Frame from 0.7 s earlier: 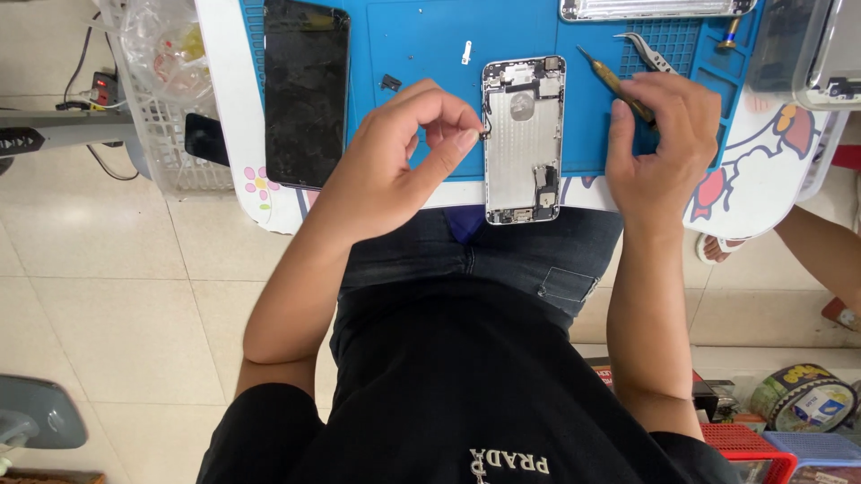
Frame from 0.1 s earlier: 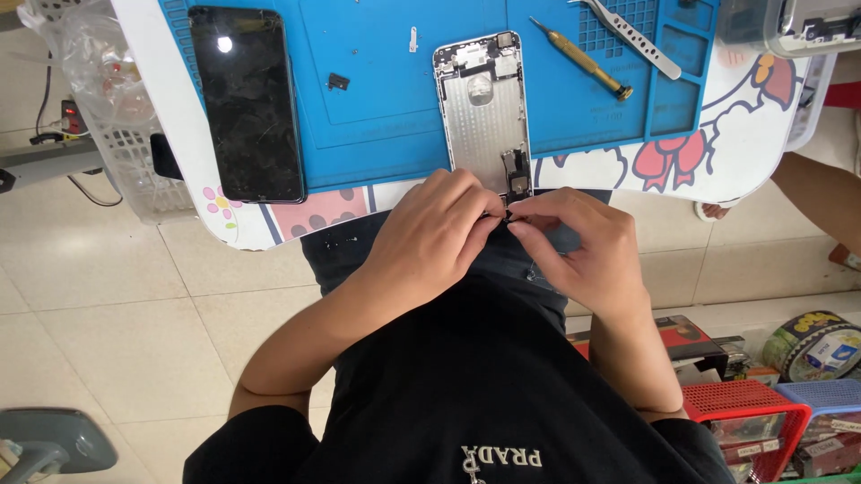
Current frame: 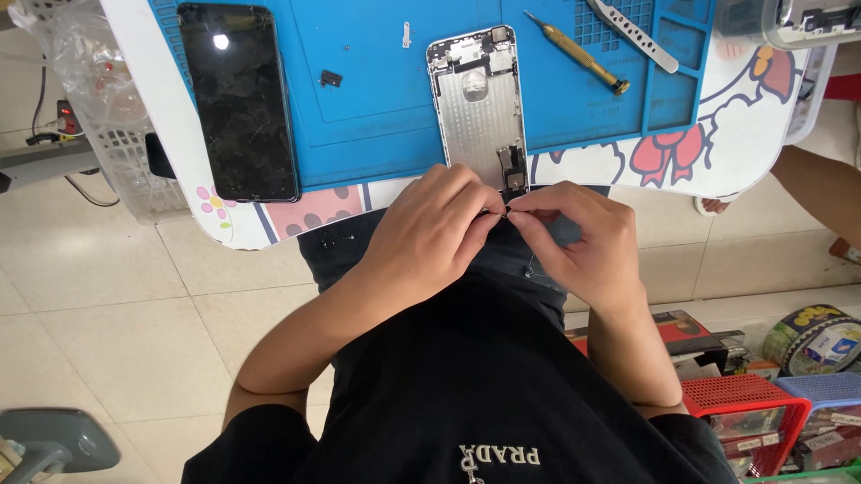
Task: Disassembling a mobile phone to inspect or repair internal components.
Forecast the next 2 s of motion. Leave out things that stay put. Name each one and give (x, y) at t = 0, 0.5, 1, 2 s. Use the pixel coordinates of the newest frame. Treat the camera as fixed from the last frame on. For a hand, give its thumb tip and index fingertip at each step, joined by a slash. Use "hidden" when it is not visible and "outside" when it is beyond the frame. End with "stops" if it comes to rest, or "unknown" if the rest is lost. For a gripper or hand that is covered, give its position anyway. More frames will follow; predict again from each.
tiny dark and silver phone component: (507, 208) (543, 169) (541, 152) (493, 187)
left hand: (496, 224)/(490, 209) (503, 148)/(487, 61) (489, 145)/(474, 77) (484, 199)/(478, 196)
right hand: (517, 212)/(524, 201) (555, 168)/(564, 161) (552, 154)/(561, 146) (527, 184)/(516, 174)

